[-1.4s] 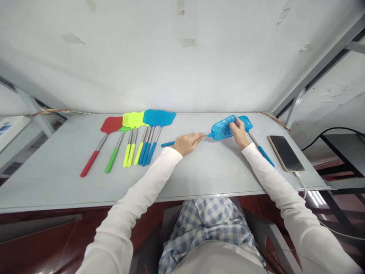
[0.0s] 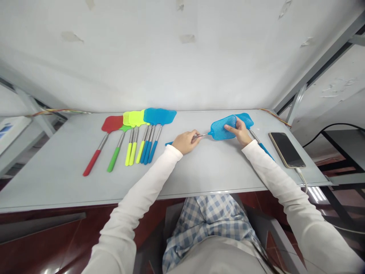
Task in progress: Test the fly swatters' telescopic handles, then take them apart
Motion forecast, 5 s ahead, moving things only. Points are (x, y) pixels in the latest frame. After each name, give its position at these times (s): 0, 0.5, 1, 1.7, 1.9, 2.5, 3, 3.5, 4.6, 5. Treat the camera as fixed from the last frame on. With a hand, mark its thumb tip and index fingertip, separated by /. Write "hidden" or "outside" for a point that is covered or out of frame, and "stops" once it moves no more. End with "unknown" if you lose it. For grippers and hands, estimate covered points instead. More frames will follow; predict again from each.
blue-grip telescopic swatter handle: (186, 140) (185, 139) (187, 139) (187, 137) (189, 134) (191, 131) (195, 139) (197, 133) (183, 122) (184, 124)
blue mesh swatter head: (224, 128) (223, 125) (226, 128) (227, 126) (238, 122) (244, 121) (249, 129) (264, 122) (248, 112) (248, 118)
left hand: (201, 138)/(199, 138) (198, 137)/(197, 136) (199, 138)/(198, 136) (198, 136)/(197, 136) (191, 134)/(190, 135) (187, 133)/(185, 133) (202, 141)/(200, 138) (190, 136)/(185, 136) (161, 128)/(160, 130) (166, 127)/(163, 127)
right hand: (225, 126)/(227, 123) (220, 127)/(223, 115) (210, 136)/(208, 135) (216, 131)/(212, 132) (223, 128)/(218, 128) (217, 129)/(217, 128) (208, 139)/(209, 138) (222, 130)/(224, 130) (241, 114)/(236, 104) (239, 117)/(236, 119)

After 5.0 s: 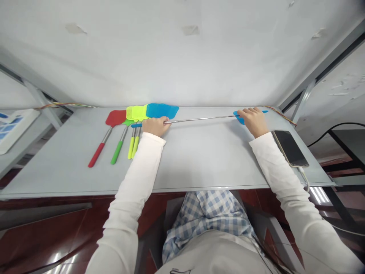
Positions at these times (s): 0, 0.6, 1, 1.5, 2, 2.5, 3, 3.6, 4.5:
blue-grip telescopic swatter handle: (185, 120) (192, 131) (191, 135) (189, 131) (191, 133) (189, 134) (191, 132) (193, 129) (191, 121)
blue mesh swatter head: (251, 115) (235, 124) (231, 129) (224, 125) (225, 125) (225, 125) (234, 120) (248, 123) (276, 118)
left hand: (167, 123)/(165, 122) (194, 132)/(191, 130) (200, 135)/(196, 134) (198, 130)/(195, 130) (197, 132)/(195, 133) (195, 133)/(194, 136) (192, 133)/(190, 138) (187, 130)/(185, 132) (163, 122)/(159, 125)
right hand: (242, 115)/(239, 116) (221, 125)/(216, 129) (214, 129)/(211, 133) (211, 131)/(207, 127) (213, 130)/(209, 130) (213, 130)/(208, 129) (219, 125)/(214, 124) (208, 129)/(209, 128) (232, 121)/(228, 122)

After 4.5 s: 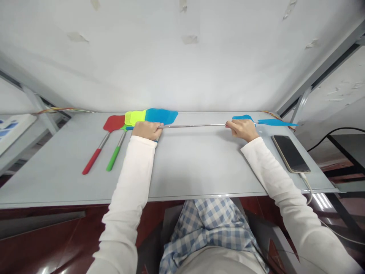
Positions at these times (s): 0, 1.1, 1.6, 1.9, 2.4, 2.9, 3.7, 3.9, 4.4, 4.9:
blue-grip telescopic swatter handle: (190, 126) (185, 124) (197, 127) (203, 131) (205, 134) (179, 126) (177, 126) (178, 126) (180, 133) (180, 138)
blue mesh swatter head: (275, 123) (265, 123) (274, 128) (270, 130) (267, 128) (238, 121) (234, 119) (234, 119) (221, 125) (216, 129)
left hand: (162, 127)/(158, 130) (156, 126)/(155, 125) (171, 127)/(168, 127) (183, 130)/(181, 130) (196, 133)/(193, 137) (171, 123)/(169, 127) (169, 122)/(166, 127) (173, 123)/(169, 128) (188, 129)/(183, 133) (193, 131)/(187, 136)
right hand: (231, 126)/(227, 127) (232, 120)/(235, 125) (232, 121)/(236, 128) (222, 125)/(226, 131) (208, 130)/(214, 136) (233, 121)/(228, 115) (233, 121)/(225, 116) (232, 122)/(223, 118) (220, 128)/(213, 124) (214, 133)/(207, 129)

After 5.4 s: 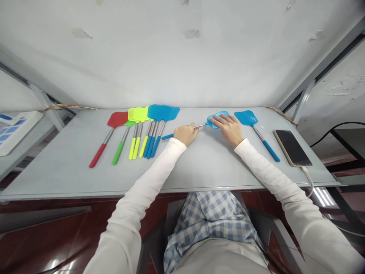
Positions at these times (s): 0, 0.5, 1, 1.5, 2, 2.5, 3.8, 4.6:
blue-grip telescopic swatter handle: (184, 132) (206, 143) (214, 142) (245, 141) (249, 138) hidden (252, 140) (252, 140)
blue mesh swatter head: (219, 119) (225, 119) (222, 117) (229, 115) (233, 116) (238, 116) stops
blue telescopic fly swatter: (163, 129) (163, 129) (163, 129) (161, 129) (164, 128) (189, 124) (204, 129) (201, 129)
left hand: (199, 128)/(193, 130) (211, 140)/(212, 136) (212, 138)/(213, 131) (167, 124)/(165, 120) (167, 124)/(166, 122) (190, 124)/(191, 121) (203, 131)/(202, 130) (199, 130)/(196, 136)
right hand: (220, 124)/(210, 120) (237, 121)/(234, 108) (214, 130)/(216, 124) (236, 130)/(239, 122) (248, 130)/(246, 126) (244, 123)/(246, 120) (211, 130)/(209, 129) (216, 126)/(211, 126)

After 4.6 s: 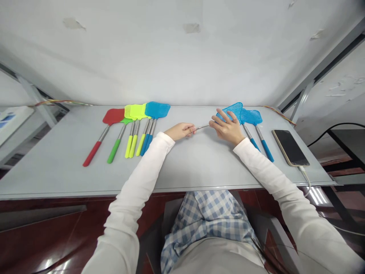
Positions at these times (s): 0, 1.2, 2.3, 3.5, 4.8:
blue telescopic fly swatter: (200, 128) (202, 126) (212, 127) (207, 126) (198, 119)
left hand: (198, 128)/(194, 135) (198, 128)/(196, 130) (195, 129)/(192, 130) (196, 129)/(188, 129) (175, 123)/(169, 126)
right hand: (215, 125)/(210, 125) (212, 126)/(209, 125) (216, 128)/(213, 127) (216, 127)/(217, 127) (226, 116)/(225, 116)

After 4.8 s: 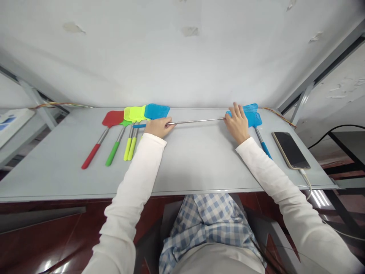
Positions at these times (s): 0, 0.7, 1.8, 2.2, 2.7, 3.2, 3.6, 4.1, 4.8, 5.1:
blue telescopic fly swatter: (197, 121) (202, 127) (204, 135) (203, 135) (203, 134) (203, 132) (202, 135) (200, 132) (201, 129) (210, 129)
left hand: (174, 125)/(169, 128) (180, 123)/(174, 127) (203, 135)/(198, 137) (199, 137)/(196, 138) (202, 137)/(199, 134) (202, 134)/(203, 134) (203, 137)/(199, 136) (198, 132)/(196, 136) (194, 130)/(192, 131) (199, 132)/(199, 131)
right hand: (226, 118)/(224, 118) (226, 125)/(225, 127) (209, 133)/(210, 135) (207, 136)/(209, 132) (209, 134)/(208, 132) (207, 134)/(208, 133) (206, 136)/(207, 134) (207, 133)/(206, 132) (208, 129)/(208, 129) (206, 130)/(204, 131)

